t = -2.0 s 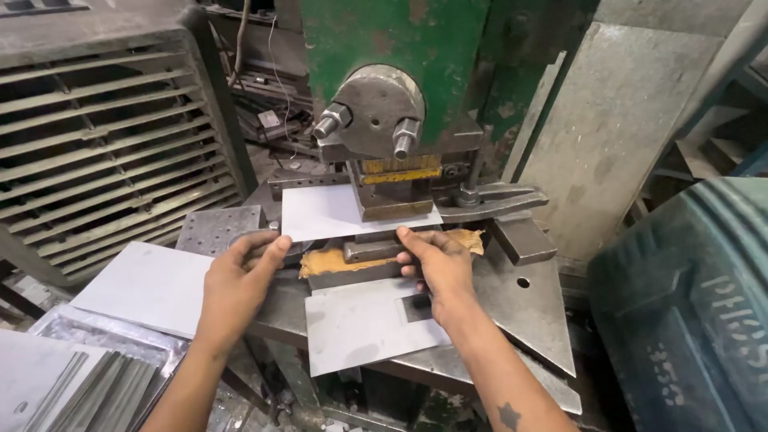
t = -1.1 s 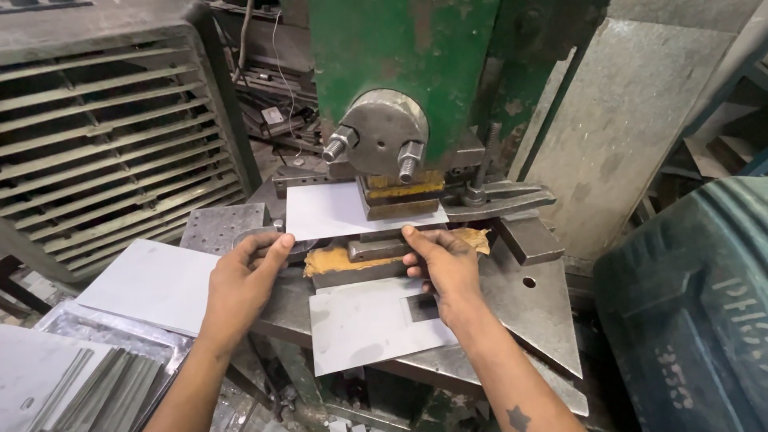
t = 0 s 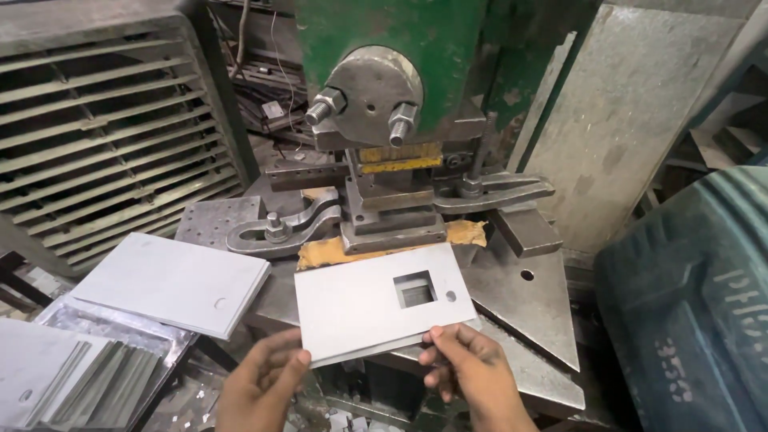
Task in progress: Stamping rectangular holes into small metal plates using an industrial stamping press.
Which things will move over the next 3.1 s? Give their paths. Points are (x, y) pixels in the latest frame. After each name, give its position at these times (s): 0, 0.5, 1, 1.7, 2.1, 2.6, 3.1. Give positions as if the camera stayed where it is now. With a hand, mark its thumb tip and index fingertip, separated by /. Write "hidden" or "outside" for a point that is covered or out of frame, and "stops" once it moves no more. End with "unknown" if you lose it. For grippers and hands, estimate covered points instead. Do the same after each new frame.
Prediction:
light grey metal plate: (172, 282) (172, 282) (172, 282) (172, 282) (172, 282) (165, 289) (141, 301)
left hand: (305, 352)/(298, 339) (340, 379)/(302, 335) (334, 371)/(306, 335) (341, 363)/(306, 322) (228, 272)/(189, 237) (133, 300)/(85, 291) (10, 331)/(36, 342)
right hand: (440, 331)/(430, 343) (441, 342)/(472, 285) (456, 337)/(471, 300) (447, 343)/(471, 292) (450, 323)/(468, 296) (450, 322)/(466, 297) (456, 315)/(468, 296)

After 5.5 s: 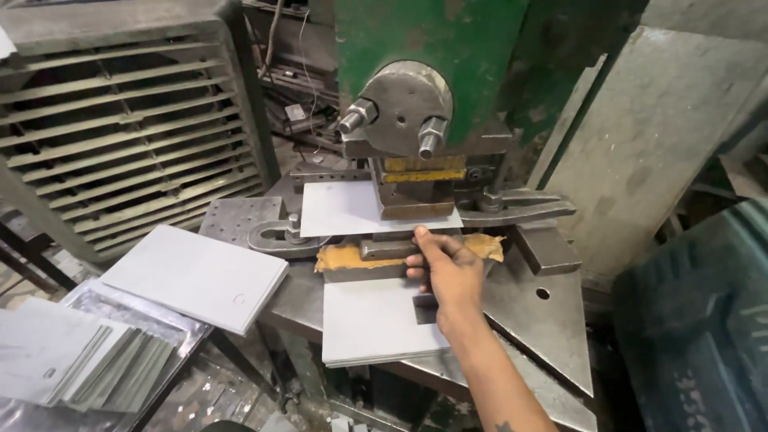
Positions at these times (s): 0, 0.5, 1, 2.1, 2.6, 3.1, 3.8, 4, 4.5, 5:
light grey metal plate: (377, 208) (378, 206) (376, 199) (388, 316) (397, 316) (388, 316) stops
light grey metal plate: (194, 275) (194, 275) (194, 275) (194, 275) (200, 276) (209, 275) (373, 209) (367, 206) (375, 206) (378, 206)
right hand: (420, 231)/(416, 243) (420, 231)/(415, 243) (422, 226)/(419, 239) (441, 341)/(438, 363) (450, 345)/(447, 365) (450, 350)/(439, 362) (422, 231)/(419, 238) (414, 228)/(415, 243) (422, 229)/(419, 243) (425, 228)/(421, 243)

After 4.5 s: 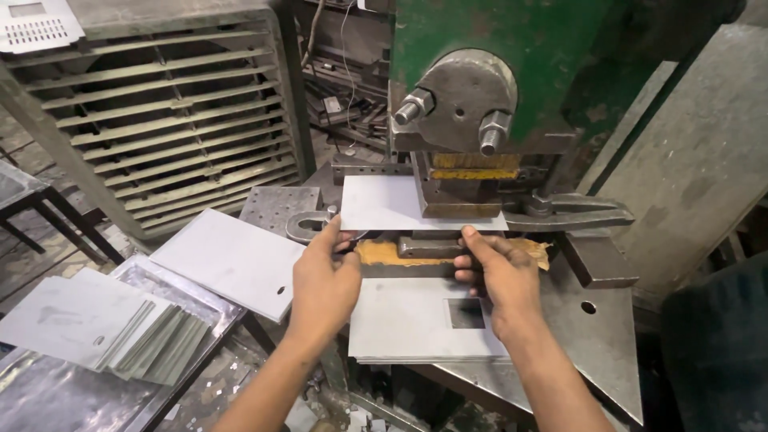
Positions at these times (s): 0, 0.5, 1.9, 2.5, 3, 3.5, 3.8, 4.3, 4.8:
light grey metal plate: (420, 204) (425, 204) (420, 209) (445, 312) (436, 319) (444, 316) stops
light grey metal plates stuck together: (230, 262) (230, 262) (230, 262) (230, 262) (230, 262) (230, 262) (230, 262) (220, 269) (181, 270)
left hand: (349, 254)/(336, 217) (347, 235)/(326, 219) (346, 231)/(349, 222) (360, 350)/(357, 334) (360, 359)/(343, 327) (383, 363)/(365, 312) (255, 238)/(217, 225) (165, 281)/(149, 288) (77, 286)/(99, 293)
right hand: (469, 230)/(463, 245) (471, 230)/(466, 245) (472, 236)/(469, 250) (493, 339)/(491, 343) (522, 338)/(528, 329) (496, 350)/(532, 318) (509, 341)/(535, 316) (507, 338)/(531, 316) (552, 334)/(562, 313)

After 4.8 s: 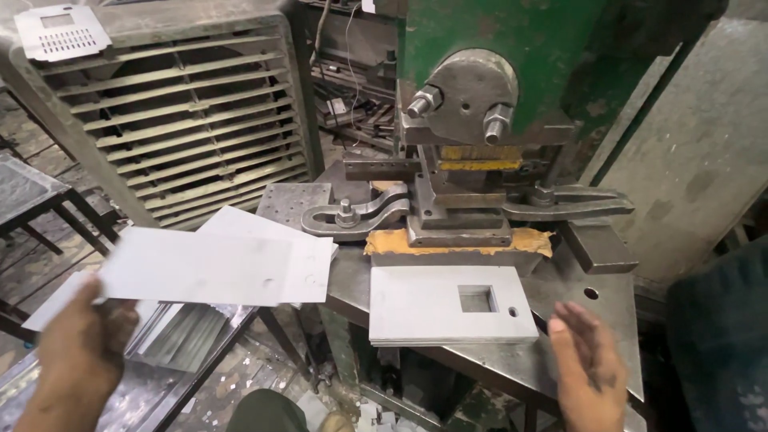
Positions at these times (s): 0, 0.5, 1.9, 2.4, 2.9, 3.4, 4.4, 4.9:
light grey metal plates stuck together: (204, 266) (409, 253) (444, 206) (439, 204) (437, 206) (437, 199) (451, 308) (448, 317)
left hand: (105, 283)/(124, 290) (306, 259)/(308, 266) (365, 236)/(356, 219) (358, 233)/(344, 223) (361, 231)/(345, 226) (356, 221)/(356, 215) (359, 337)/(360, 312) (357, 346)/(359, 323)
right hand: (559, 327)/(569, 307) (470, 306)/(466, 296) (483, 229)/(481, 245) (482, 231)/(482, 245) (483, 230)/(482, 244) (516, 242)/(509, 248) (550, 328)/(537, 321) (547, 336)/(535, 327)

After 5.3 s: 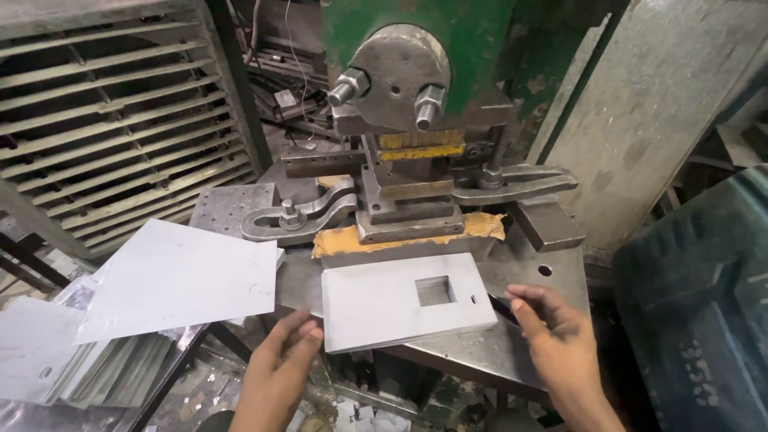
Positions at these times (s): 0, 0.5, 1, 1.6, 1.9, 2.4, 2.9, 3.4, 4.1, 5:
light grey metal plates stuck together: (407, 300) (398, 300) (388, 320) (424, 290) (423, 291) (420, 285) (418, 282) (414, 288) (406, 302) (404, 298)
left hand: (318, 336)/(310, 313) (317, 337)/(318, 339) (307, 357)/(311, 371) (329, 325)/(326, 315) (340, 311)/(324, 285) (332, 301)/(316, 286) (326, 297)/(315, 284) (325, 315)/(321, 302) (338, 324)/(316, 300) (354, 342)/(320, 313)
right hand: (514, 304)/(507, 292) (479, 352)/(476, 315) (479, 342)/(480, 316) (527, 281)/(527, 264) (516, 289)/(516, 271) (502, 284)/(510, 262) (503, 283)/(502, 274) (497, 296)/(495, 288) (490, 304)/(496, 280) (483, 328)/(489, 302)

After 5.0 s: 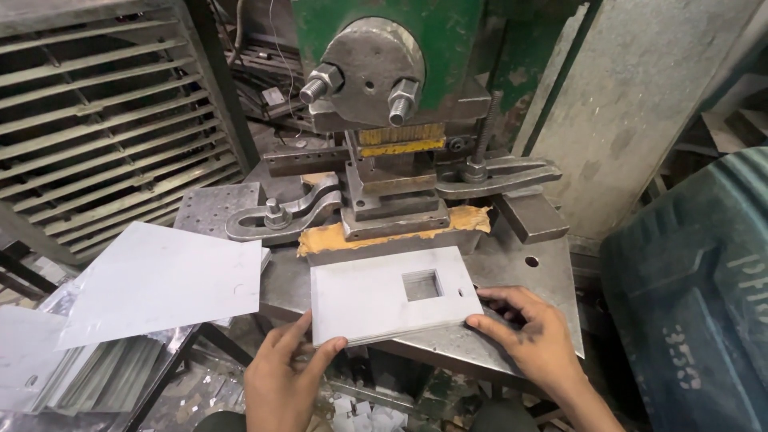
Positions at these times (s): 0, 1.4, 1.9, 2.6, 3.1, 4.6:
left hand: (344, 341)/(310, 312) (303, 326)/(312, 341) (329, 368)/(334, 373) (309, 367)/(321, 364) (308, 329)/(317, 340) (186, 384)/(210, 384)

